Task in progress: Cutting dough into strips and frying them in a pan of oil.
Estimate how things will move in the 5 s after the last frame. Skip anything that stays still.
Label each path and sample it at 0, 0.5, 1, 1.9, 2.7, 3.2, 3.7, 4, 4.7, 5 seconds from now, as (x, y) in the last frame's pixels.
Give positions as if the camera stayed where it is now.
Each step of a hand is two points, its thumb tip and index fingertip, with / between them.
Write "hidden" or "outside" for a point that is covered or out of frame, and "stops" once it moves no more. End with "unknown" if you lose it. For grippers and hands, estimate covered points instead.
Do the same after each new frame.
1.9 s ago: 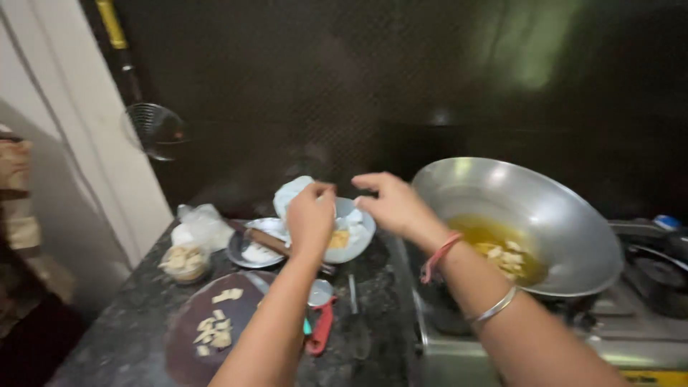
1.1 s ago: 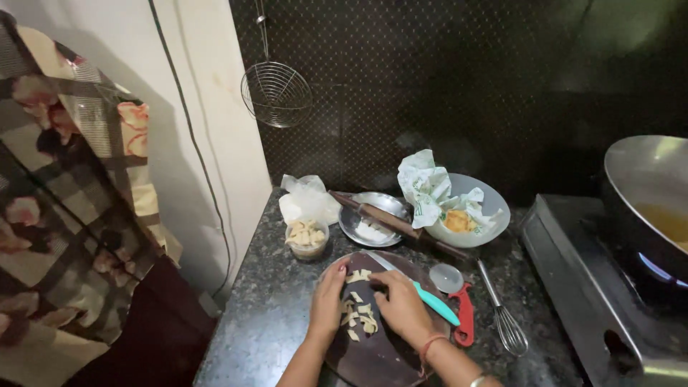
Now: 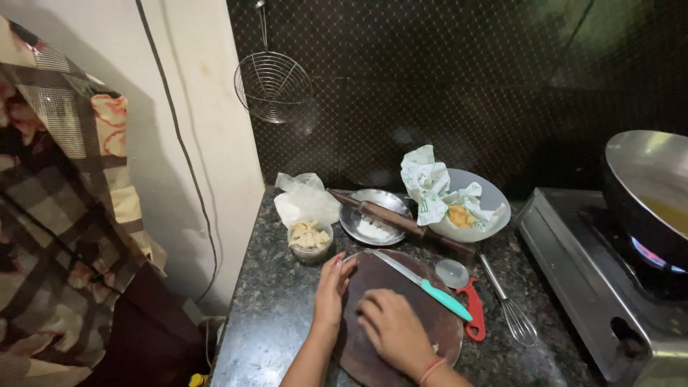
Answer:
cut dough strips: (381, 314) (390, 305) (410, 302) outside outside hidden hidden hidden hidden hidden
left hand: (334, 262)/(343, 255) (334, 265)/(342, 260) (370, 300)/(362, 293) (645, 187)/(641, 175) outside outside outside (680, 168)/(673, 163) (634, 164)/(627, 163) (559, 121)/(551, 114)
right hand: (360, 322)/(363, 308) (380, 298)/(384, 299) (407, 279)/(391, 277) outside/(687, 163) outside outside outside outside outside (619, 138)/(621, 121)

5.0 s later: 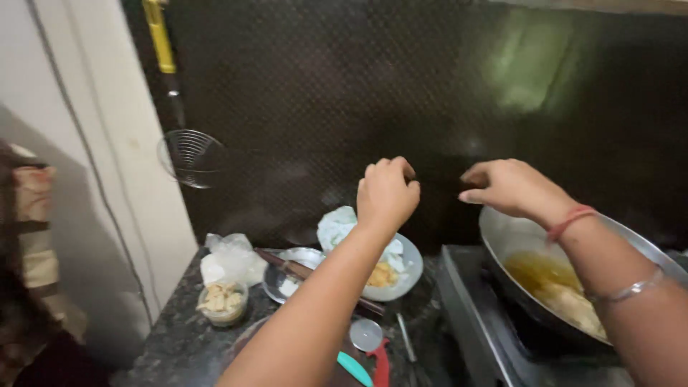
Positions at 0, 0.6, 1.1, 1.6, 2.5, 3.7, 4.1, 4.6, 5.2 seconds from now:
wire skimmer with yellow handle: (181, 123) (181, 123) (193, 123) (218, 112) (613, 197) (608, 227) (608, 223) (615, 223) (607, 209)
left hand: (412, 184)/(409, 178) (215, 105)/(167, 70) (199, 120)/(169, 105) (212, 91)/(214, 75) (458, 184)/(442, 173) (471, 199)/(453, 187) stops
right hand: (466, 197)/(474, 182) (219, 134)/(216, 85) (192, 123)/(167, 87) (216, 81)/(192, 63) outside (683, 215)/(661, 213) (670, 217)/(653, 213) outside/(667, 220) (679, 206)/(664, 207)

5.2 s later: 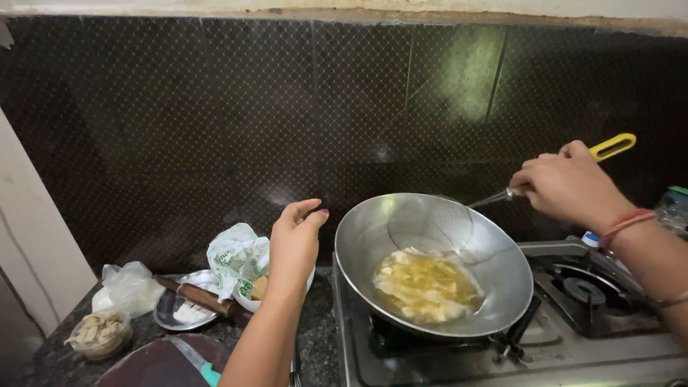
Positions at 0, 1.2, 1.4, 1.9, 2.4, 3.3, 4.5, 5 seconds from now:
wire skimmer with yellow handle: (477, 204) (481, 216) (474, 229) (485, 208) (483, 223) (483, 217) (475, 232) (480, 230)
right hand: (530, 196)/(521, 199) (522, 208)/(519, 209) (516, 214)/(512, 214) (524, 203)/(525, 203) (522, 213)/(518, 213) (521, 209)/(520, 209) (514, 219)/(511, 218) (521, 217)/(522, 214)

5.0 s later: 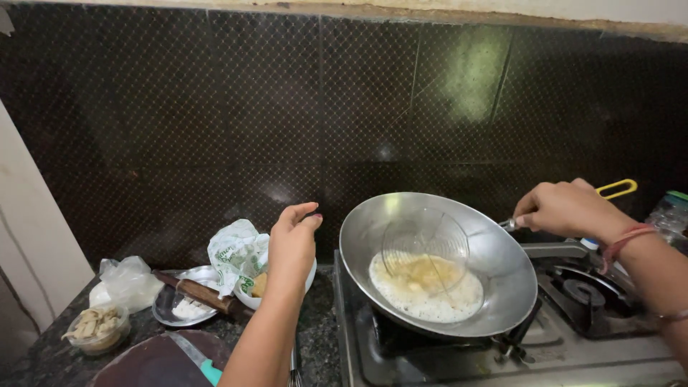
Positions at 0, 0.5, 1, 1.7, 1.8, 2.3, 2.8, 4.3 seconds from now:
wire skimmer with yellow handle: (479, 232) (483, 241) (467, 233) (500, 203) (497, 213) (474, 243) (477, 232) (475, 217)
right hand: (520, 220)/(521, 216) (518, 232)/(521, 229) (510, 222)/(507, 222) (543, 200)/(542, 199) (536, 205)/(537, 205) (514, 239)/(514, 237) (521, 226)/(520, 222) (522, 212)/(522, 205)

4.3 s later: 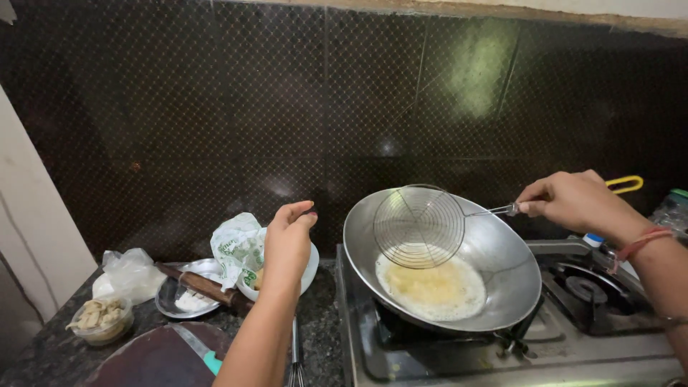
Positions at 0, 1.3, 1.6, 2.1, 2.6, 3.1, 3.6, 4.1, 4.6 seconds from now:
wire skimmer with yellow handle: (477, 214) (492, 153) (339, 177) (311, 263) (285, 273) stops
lump of dough: (99, 314) (99, 314) (99, 314) (99, 314) (99, 314) (99, 314) (102, 310) (130, 338) outside
left hand: (310, 216)/(309, 205) (214, 226)/(215, 217) (162, 244)/(167, 234) (123, 271)/(131, 263) (107, 300)/(99, 290) (107, 316)/(90, 309) (93, 311)/(77, 302) (129, 344)/(137, 322) (158, 381)/(162, 364)
right hand: (525, 210)/(525, 202) (534, 172)/(528, 185) (366, 206)/(360, 213) (325, 283)/(333, 282) (252, 273)/(265, 254) (112, 315)/(126, 295) (119, 314)/(129, 308) (148, 319)/(138, 332) outside/(159, 361)

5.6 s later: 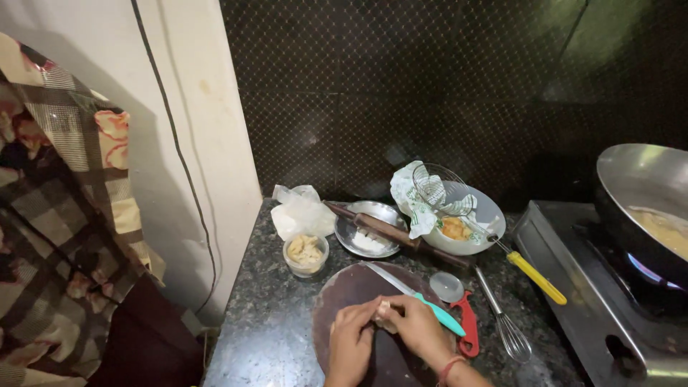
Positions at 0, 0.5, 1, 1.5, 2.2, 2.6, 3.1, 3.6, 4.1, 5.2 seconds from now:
lump of dough: (385, 312) (381, 299) (379, 311) (376, 298) (376, 303) (378, 293) (390, 293) (397, 299) stops
left hand: (367, 328)/(373, 299) (360, 323)/(358, 292) (362, 323)/(361, 293) (366, 325)/(359, 291) (360, 320)/(356, 291) (358, 313)/(354, 288) (353, 302)/(353, 288) (385, 287)/(377, 269) (598, 320)/(591, 289) outside
right hand: (381, 310)/(383, 304) (387, 297)/(376, 287) (382, 325)/(376, 296) (370, 295)/(373, 289) (382, 305)/(376, 293) (374, 302)/(377, 282) (391, 293)/(389, 280) (410, 306)/(396, 286) (599, 310)/(589, 295) outside

